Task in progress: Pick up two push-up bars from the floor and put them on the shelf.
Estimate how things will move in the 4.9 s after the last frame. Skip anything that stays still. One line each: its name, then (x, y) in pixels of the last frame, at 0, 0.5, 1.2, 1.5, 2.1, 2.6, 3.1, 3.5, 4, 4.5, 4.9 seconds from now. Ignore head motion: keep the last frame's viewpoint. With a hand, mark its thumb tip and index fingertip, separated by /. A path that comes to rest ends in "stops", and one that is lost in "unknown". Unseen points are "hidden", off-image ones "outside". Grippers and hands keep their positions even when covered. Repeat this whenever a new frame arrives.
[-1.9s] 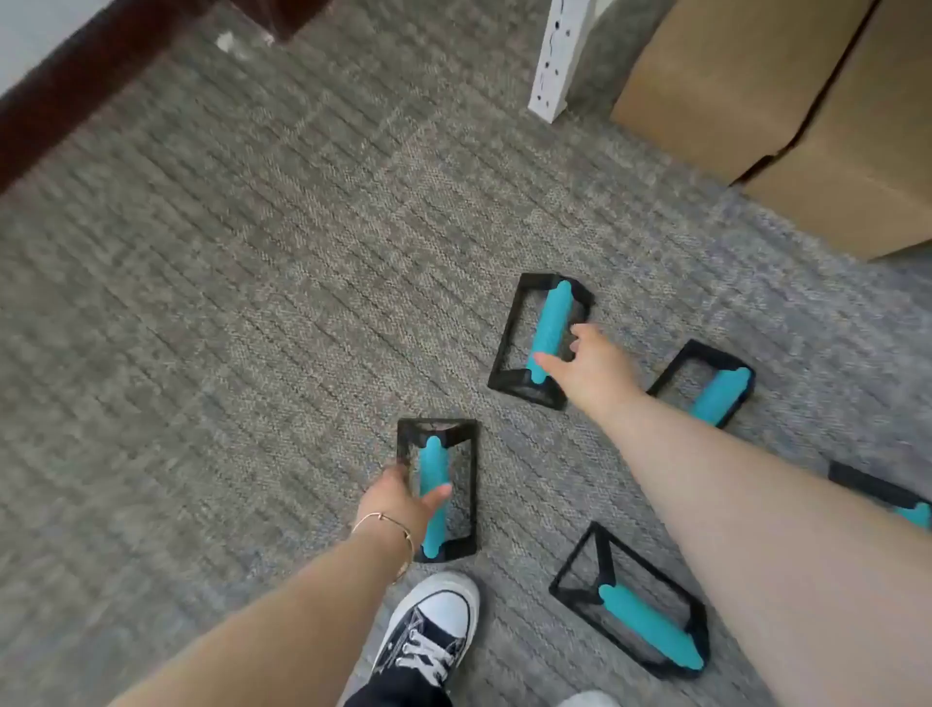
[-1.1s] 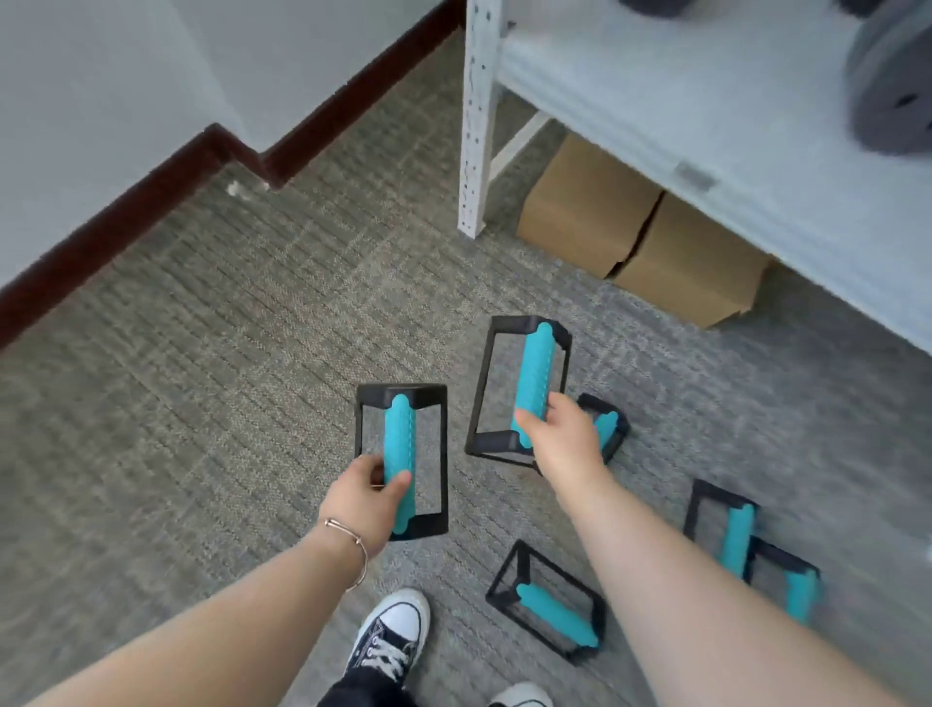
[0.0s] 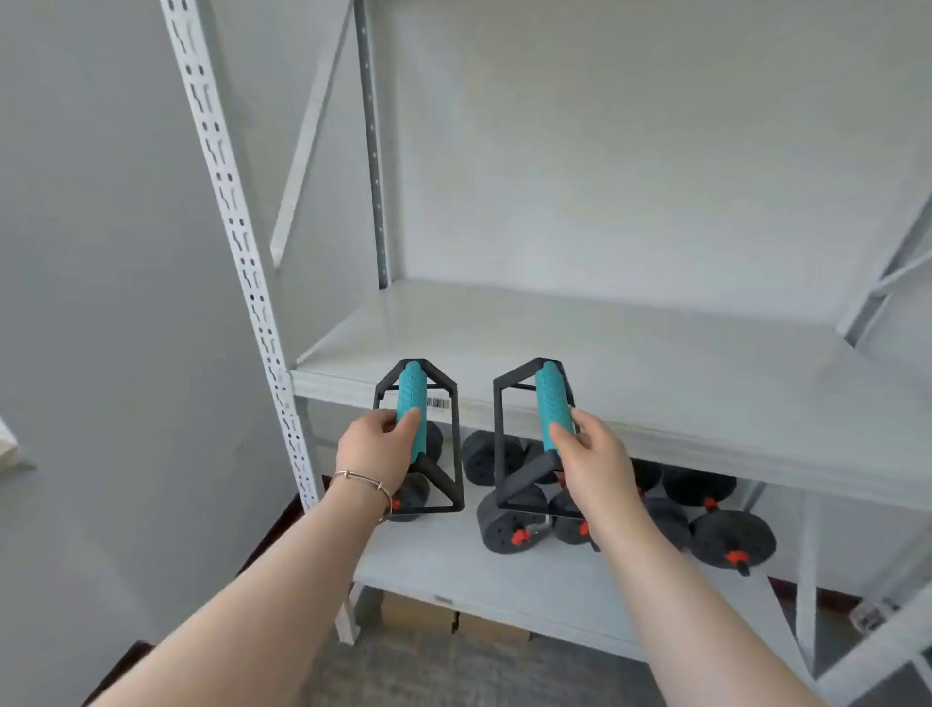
black push-up bar with teal grip: (417, 430) (385, 311) (392, 319) stops
black push-up bar with teal grip: (539, 431) (468, 322) stops
black push-up bar with teal grip: outside outside outside outside outside outside outside outside outside outside (577, 596)
black push-up bar with teal grip: outside outside outside outside outside outside outside outside outside outside (690, 686)
left hand: (414, 414)/(416, 434) (385, 296)/(377, 312) (387, 298)/(383, 304) (413, 318)/(398, 299) (518, 518)/(497, 470) (494, 702)/(467, 674) outside outside outside outside (589, 637)/(577, 625)
right hand: (555, 427)/(555, 422) (470, 310)/(480, 304) (458, 312)/(475, 310) (467, 327)/(499, 311) (575, 531)/(602, 493) outside outside outside outside outside (695, 633)/(684, 643)

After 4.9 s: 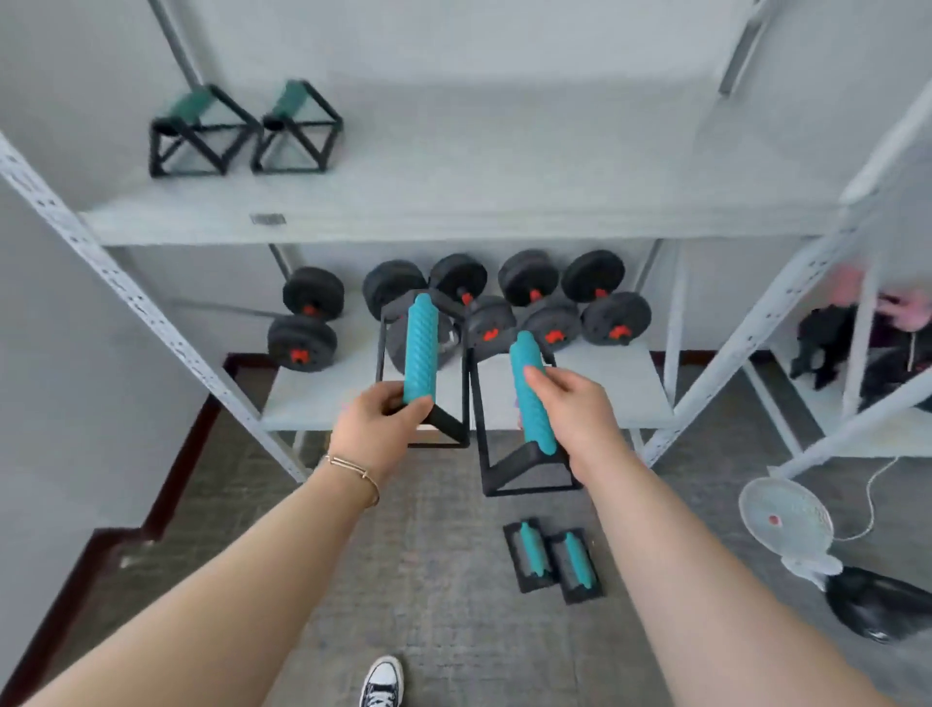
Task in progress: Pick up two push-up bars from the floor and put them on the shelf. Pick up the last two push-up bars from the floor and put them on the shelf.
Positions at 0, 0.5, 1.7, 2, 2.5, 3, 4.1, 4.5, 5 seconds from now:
black push-up bar with teal grip: (424, 366) (418, 185) (405, 121) stops
black push-up bar with teal grip: (526, 411) (539, 212) (490, 133) stops
black push-up bar with teal grip: (530, 552) (530, 552) (530, 552) (530, 552) (530, 552) (530, 552) (529, 547) (535, 514) (586, 412)
black push-up bar with teal grip: (575, 564) (575, 564) (575, 564) (575, 564) (575, 564) (575, 564) (571, 560) (594, 537) (663, 445)
left hand: (429, 392)/(423, 388) (426, 194)/(422, 200) (401, 106)/(391, 103) (446, 140)/(428, 103) (561, 307)/(544, 263) (567, 485)/(552, 459) (542, 552)/(525, 550) (545, 514)/(533, 516) (601, 403)/(586, 411)
right hand: (524, 367)/(519, 380) (540, 153)/(549, 161) (496, 100)/(509, 103) (498, 136)/(524, 108) (598, 308)/(622, 274) (615, 495)/(635, 481) (570, 566)/(578, 558) (587, 531)/(597, 535) (671, 414)/(685, 405)

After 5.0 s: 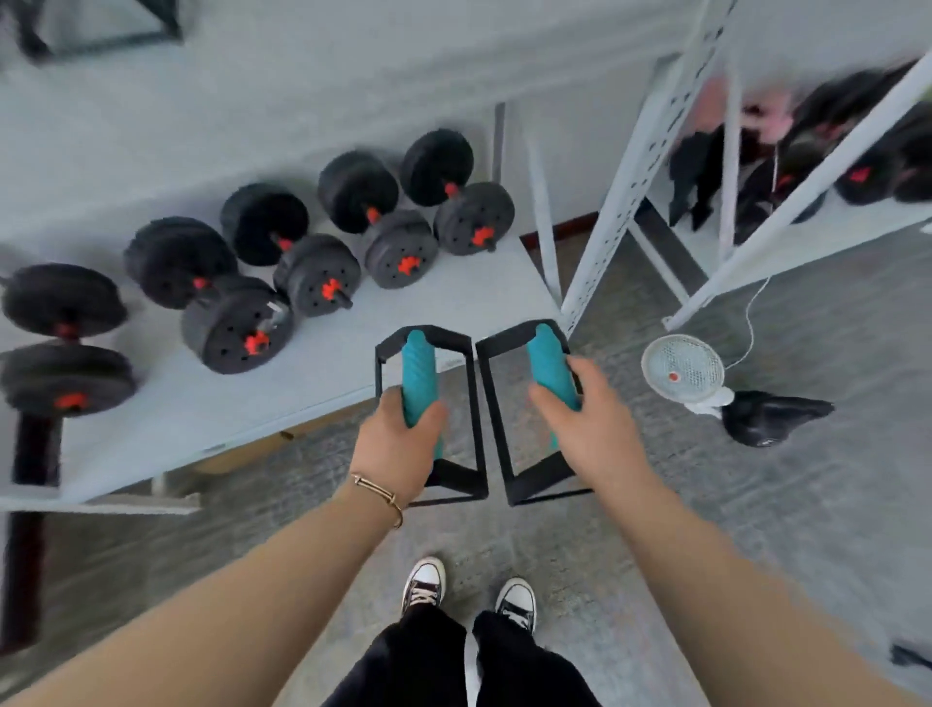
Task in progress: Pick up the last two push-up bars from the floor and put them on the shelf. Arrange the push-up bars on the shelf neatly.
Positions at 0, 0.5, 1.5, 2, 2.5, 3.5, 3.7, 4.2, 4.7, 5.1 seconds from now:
black push-up bar with teal grip: (428, 411) (378, 166) outside outside outside stops
black push-up bar with teal grip: (539, 408) (641, 120) outside outside outside stops
left hand: (441, 397)/(425, 412) (381, 94)/(368, 143) outside outside outside outside outside outside outside outside
right hand: (532, 384)/(551, 357) (634, 38)/(656, 11) outside outside outside outside outside outside outside outside

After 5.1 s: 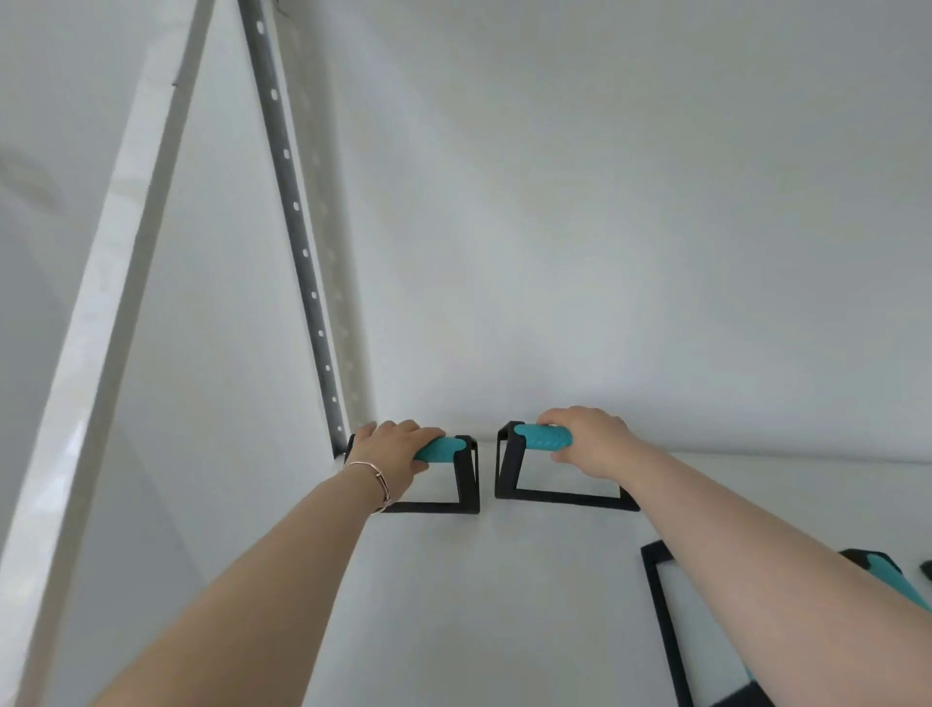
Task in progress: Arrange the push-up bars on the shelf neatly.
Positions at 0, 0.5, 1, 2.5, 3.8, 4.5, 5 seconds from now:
black push-up bar with teal grip: (830, 620) (830, 620) (830, 620) (830, 620) (764, 651) (494, 599) (394, 565)
black push-up bar with teal grip: hidden hidden hidden hidden (930, 680) (704, 599) (579, 563)
left hand: (419, 456)/(440, 431) (445, 439)/(448, 423) (445, 435)/(449, 424) (445, 435)/(448, 424) (789, 600)/(706, 577) (525, 550)/(505, 540) (420, 532)/(438, 504)
right hand: (559, 450)/(538, 428) (531, 438)/(531, 429) (531, 437)/(528, 431) (530, 439)/(528, 428) (846, 580)/(900, 581) (657, 544)/(668, 531) (540, 533)/(534, 504)

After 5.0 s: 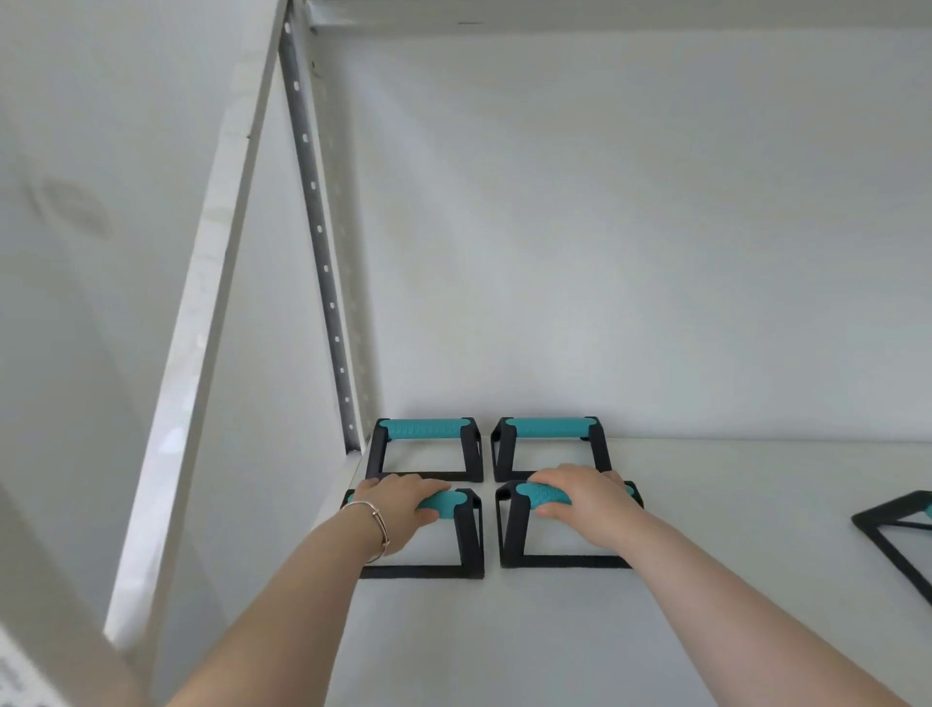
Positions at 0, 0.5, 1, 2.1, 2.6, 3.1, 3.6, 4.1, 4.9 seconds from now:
black push-up bar with teal grip: (414, 528) (414, 519) (418, 510) stops
black push-up bar with teal grip: (903, 536) (903, 536) (903, 536) (903, 536) (903, 536) (903, 536) (903, 536) (903, 536) (881, 568)
left hand: (433, 502)/(447, 480) (457, 495)/(450, 481) (459, 488)/(451, 476) (458, 485)/(451, 472) (458, 485)/(452, 474) (458, 486)/(451, 473) (458, 486)/(447, 463) (628, 476)/(590, 428) outside
right hand: (536, 498)/(530, 477) (523, 493)/(528, 480) (521, 485)/(527, 472) (522, 486)/(529, 471) (524, 488)/(530, 473) (523, 486)/(530, 470) (525, 491)/(537, 462) (733, 481)/(764, 443) outside

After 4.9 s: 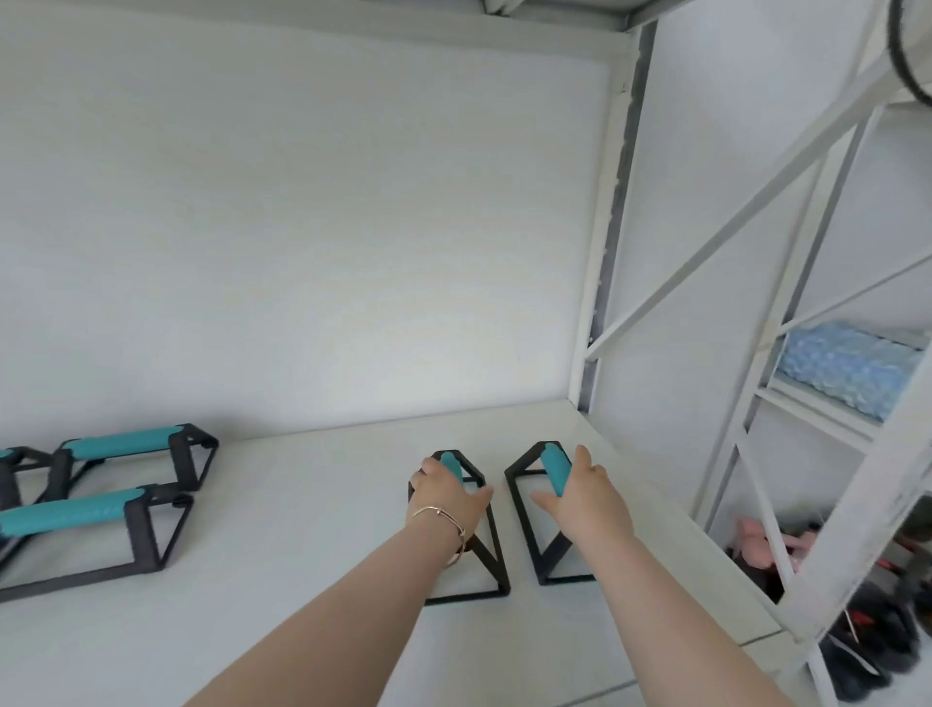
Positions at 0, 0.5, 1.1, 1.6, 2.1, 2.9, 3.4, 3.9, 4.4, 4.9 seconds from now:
black push-up bar with teal grip: (457, 520) (408, 548) (179, 592) outside outside outside outside outside outside outside
black push-up bar with teal grip: (558, 507) (535, 526) (209, 660) outside outside outside outside outside outside outside
left hand: (489, 488)/(437, 476) (419, 526)/(400, 506) (115, 612)/(119, 578) outside outside outside outside outside stops
right hand: (535, 490)/(580, 450) (519, 506)/(545, 493) (253, 592)/(286, 570) outside outside outside outside outside outside outside

